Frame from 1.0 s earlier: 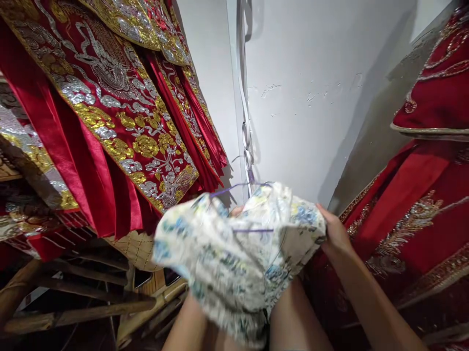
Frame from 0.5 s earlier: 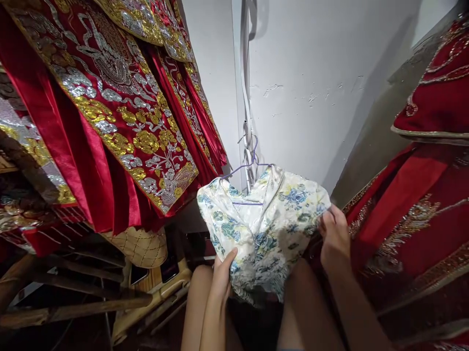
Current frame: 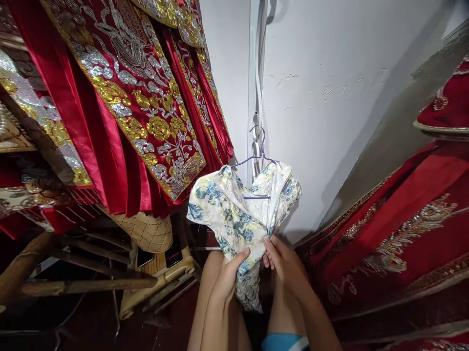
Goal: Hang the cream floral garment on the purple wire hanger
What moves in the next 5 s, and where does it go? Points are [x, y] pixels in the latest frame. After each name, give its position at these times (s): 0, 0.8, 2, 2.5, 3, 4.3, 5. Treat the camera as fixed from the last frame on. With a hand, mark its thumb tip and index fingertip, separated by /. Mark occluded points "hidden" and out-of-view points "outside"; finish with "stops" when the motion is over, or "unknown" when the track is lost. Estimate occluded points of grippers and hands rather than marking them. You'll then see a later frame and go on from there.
cream floral garment: [244, 222] [259, 206] [258, 204] [269, 227] [273, 267] [251, 223] [259, 231]
purple wire hanger: [256, 171] [259, 168] [258, 166] [246, 167] [266, 169] [273, 169] [271, 165]
left hand: [249, 247]/[247, 237] [262, 247]/[264, 256] [209, 167]/[212, 169] [222, 216]/[223, 215] [274, 230]/[275, 229] [222, 177]/[229, 166] [230, 171]/[239, 169]
right hand: [264, 240]/[267, 258] [259, 235]/[263, 253] [261, 202]/[263, 214] [285, 242]/[286, 258] [267, 237]/[260, 241] [278, 200]/[283, 207] [306, 189]/[332, 166]

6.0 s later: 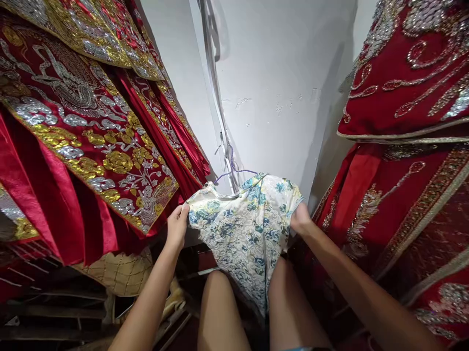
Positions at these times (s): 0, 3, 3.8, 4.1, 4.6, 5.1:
cream floral garment: [248, 232] [223, 249] [227, 250] [234, 247] [234, 227] [232, 234]
purple wire hanger: [234, 176] [231, 194] [231, 194] [230, 193] [230, 193] [229, 182]
left hand: [191, 204]/[192, 207] [239, 287]/[246, 274] [233, 285]/[234, 271] [208, 275]/[197, 276] [251, 277]/[254, 279] [251, 278]/[251, 289]

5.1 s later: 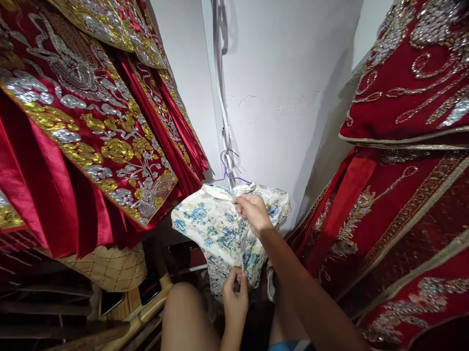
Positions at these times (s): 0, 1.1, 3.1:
cream floral garment: [231, 229] [235, 223] [248, 262]
purple wire hanger: [229, 177] [230, 176] [232, 187]
left hand: [247, 272]/[246, 283] [233, 204]/[236, 202] unknown
right hand: [236, 199]/[234, 203] [240, 208]/[242, 215] [251, 216]/[252, 218]

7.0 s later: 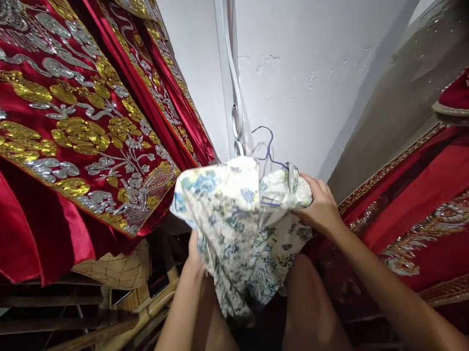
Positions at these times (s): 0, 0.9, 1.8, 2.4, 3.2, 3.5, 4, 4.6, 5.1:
cream floral garment: [242, 232] hidden [230, 232] [228, 227] [243, 214] [242, 218] [251, 215] [263, 230] [276, 257]
purple wire hanger: [270, 171] hidden [243, 179] [245, 179] [246, 174] [247, 170] [248, 170] [240, 179] [242, 181]

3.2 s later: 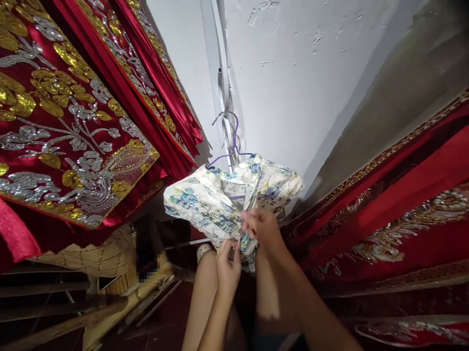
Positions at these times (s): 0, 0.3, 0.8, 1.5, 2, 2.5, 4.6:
cream floral garment: [231, 203] [229, 207] [237, 204] [251, 218] [262, 247] [249, 260] [243, 217]
left hand: [239, 246]/[241, 252] [240, 239]/[240, 245] [226, 177]/[229, 179] [213, 227]/[213, 227] [255, 243]/[260, 247] [224, 275]/[212, 280] [179, 178]/[178, 173]
right hand: [239, 213]/[244, 227] [237, 174]/[238, 184] [237, 191]/[244, 198] [277, 239]/[279, 249] [258, 232]/[250, 241] [257, 227]/[253, 226] [286, 178]/[276, 180]

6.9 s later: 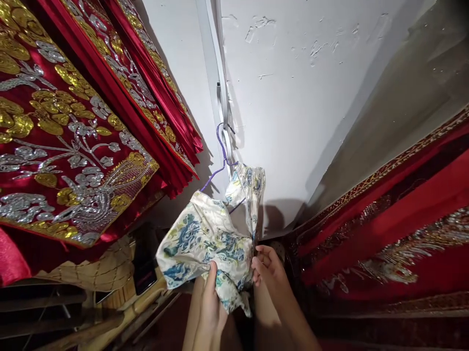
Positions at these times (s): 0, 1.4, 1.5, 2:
left hand: [217, 260]/[225, 248] [195, 269]/[205, 247] [189, 270]/[200, 250] [187, 267]/[183, 264]
right hand: [254, 257]/[256, 252] [254, 274]/[255, 287] stops

